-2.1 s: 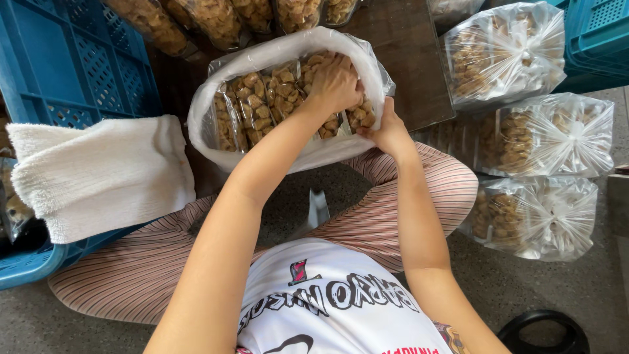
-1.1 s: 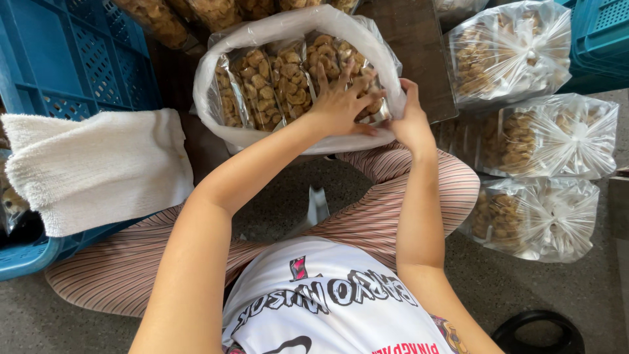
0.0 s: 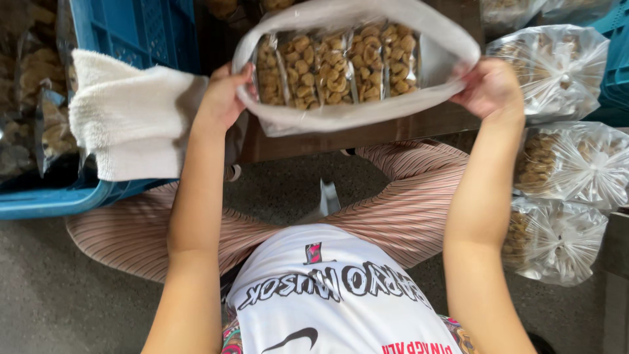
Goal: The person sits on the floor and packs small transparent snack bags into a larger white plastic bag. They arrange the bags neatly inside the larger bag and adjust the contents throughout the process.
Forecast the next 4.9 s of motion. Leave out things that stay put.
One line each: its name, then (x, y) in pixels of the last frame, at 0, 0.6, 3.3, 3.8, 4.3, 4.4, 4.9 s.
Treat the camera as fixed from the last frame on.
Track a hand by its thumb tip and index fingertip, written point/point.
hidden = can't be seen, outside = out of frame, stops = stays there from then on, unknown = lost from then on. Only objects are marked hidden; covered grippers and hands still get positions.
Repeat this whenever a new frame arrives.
large white plastic bag: (349, 67) (334, 84) stops
clear snack pouch: hidden hidden (352, 47) (292, 74) (278, 53) (276, 55) (278, 61)
left hand: (249, 65)/(252, 63) (210, 63)/(218, 92) (244, 42)/(247, 43) (268, 39)/(265, 14) (324, 93)/(304, 48) (320, 91)/(300, 51) (298, 94)/(298, 77)
right hand: (473, 65)/(465, 63) (460, 43)/(445, 55) (338, 77)/(327, 64) (284, 96)/(324, 47) (331, 29)/(336, 35) unknown

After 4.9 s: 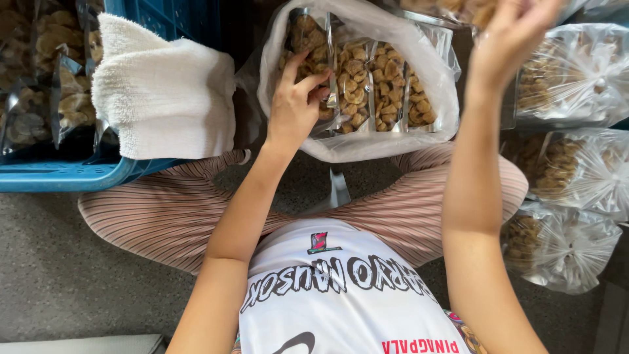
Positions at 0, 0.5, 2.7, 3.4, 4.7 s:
large white plastic bag: (359, 81) (359, 81) (359, 81) (359, 81) (376, 69)
clear snack pouch: (309, 54) (328, 75) (365, 77) stops
clear snack pouch: (462, 10) (381, 58) (342, 83) (334, 93) (297, 68)
clear snack pouch: hidden hidden outside (483, 91) (481, 76)
left hand: (325, 90)/(327, 72) (320, 95)/(320, 77) (365, 75)/(359, 33) (354, 69)/(354, 36) outside
right hand: outside (396, 116)/(427, 83) outside (476, 112)/(480, 75) (378, 129)/(389, 101)

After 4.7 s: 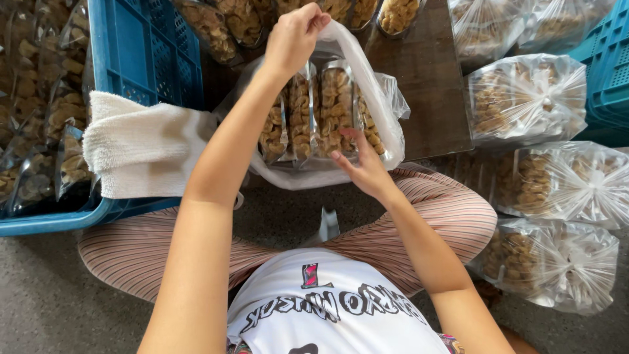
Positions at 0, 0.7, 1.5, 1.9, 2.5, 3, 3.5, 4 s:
large white plastic bag: (324, 108) (314, 118) (314, 118) (314, 118) (315, 120) (311, 129) (311, 126) (318, 123)
clear snack pouch: (336, 106) (307, 136) (307, 136) (307, 136) (290, 113) (279, 120) (279, 115) (286, 114)
clear snack pouch: hidden (330, 19) (376, 115) (364, 112) (366, 116) (365, 129) (363, 125) (370, 116)
left hand: (322, 18)/(317, 21) outside/(256, 10) (346, 80)/(347, 83) (347, 62)/(352, 62) (347, 131)/(343, 102) (335, 123)/(349, 101) (337, 124)/(349, 99) (334, 120)/(347, 95)
right hand: (333, 157)/(342, 132) (339, 133)/(341, 105) (365, 143)/(409, 98) (359, 138)/(386, 97) (375, 106)/(385, 95) (378, 142)/(389, 105) (373, 146)/(387, 107) (382, 143)/(397, 100)

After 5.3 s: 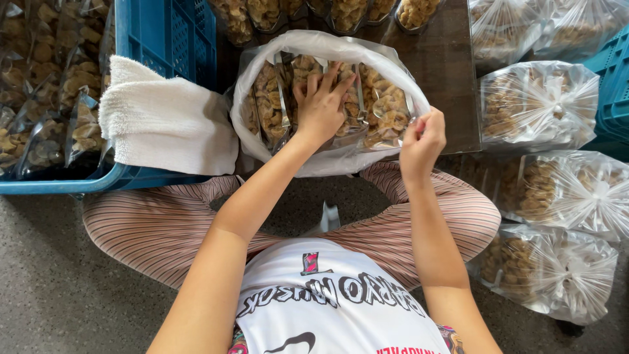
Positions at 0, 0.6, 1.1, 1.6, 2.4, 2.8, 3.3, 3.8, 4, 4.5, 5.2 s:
large white plastic bag: (329, 103) (320, 103) (317, 99) (327, 100) (330, 103) (321, 102) (325, 103) (322, 105) (332, 104) stops
clear snack pouch: (306, 81) (318, 97) stops
clear snack pouch: (234, 20) (241, 17) (248, 15) (321, 63) (254, 103) (243, 97) (259, 114) stops
right hand: (416, 121)/(420, 129) (374, 124)/(391, 102) (309, 129)/(315, 96) (288, 102)/(306, 79) (256, 143)/(270, 78) (256, 138)/(261, 77) (253, 123)/(270, 78) (394, 84)/(402, 80) (417, 126)/(437, 126) (407, 130)/(427, 123) (409, 110)/(405, 120)

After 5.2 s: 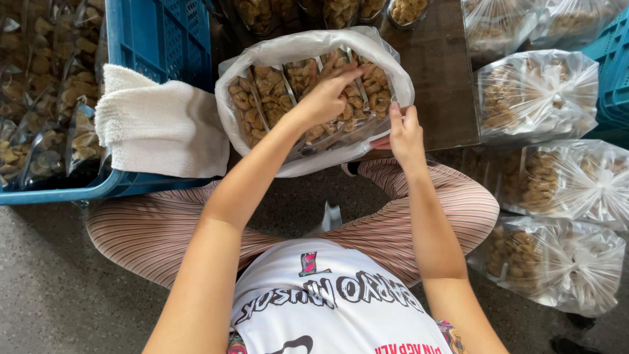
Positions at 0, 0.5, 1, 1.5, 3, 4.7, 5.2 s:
clear snack pouch: (255, 14) (287, 36) (327, 64) (311, 96) (284, 108) stops
clear snack pouch: hidden hidden hidden hidden (258, 41) (193, 70) (209, 64)
clear snack pouch: hidden hidden hidden hidden hidden (361, 79) (334, 63)
right hand: (394, 107)/(392, 117) (432, 80)/(420, 101) (336, 121)/(384, 49) (309, 138)/(327, 83) outside outside (347, 18)/(346, 10)

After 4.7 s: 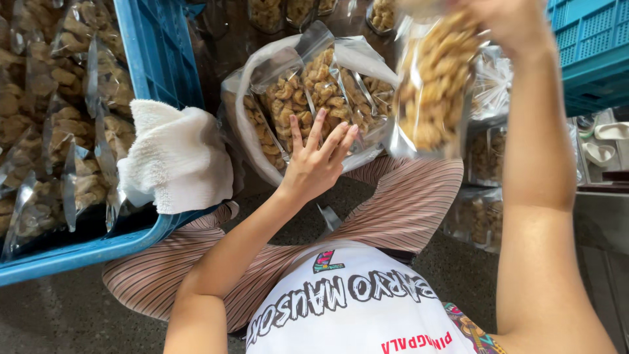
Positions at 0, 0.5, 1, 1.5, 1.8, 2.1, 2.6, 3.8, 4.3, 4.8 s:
large white plastic bag: (310, 110) (310, 110) (310, 110) (310, 110) (310, 110) (310, 110) (316, 109) (350, 94) (331, 101) (331, 101)
clear snack pouch: (326, 88) (361, 89) (366, 59) (373, 56) (402, 56) (383, 65) (372, 73) (330, 99) stops
clear snack pouch: (434, 84) (371, 71) (403, 39) (412, 34) (445, 32) (421, 32) (408, 44) (362, 82) stops
clear snack pouch: (383, 15) (383, 15) (383, 15) (463, 73) (406, 100) (396, 68) (402, 71) (388, 88) stops
left hand: (338, 156)/(356, 128) (411, 166)/(417, 122) (389, 129)/(406, 110) (384, 137)/(405, 109) (405, 141)/(425, 92) (417, 141)/(437, 96) (404, 129)/(424, 101) (400, 118)/(400, 86) unknown
right hand: (465, 1)/outside (346, 26)/(342, 19) unknown

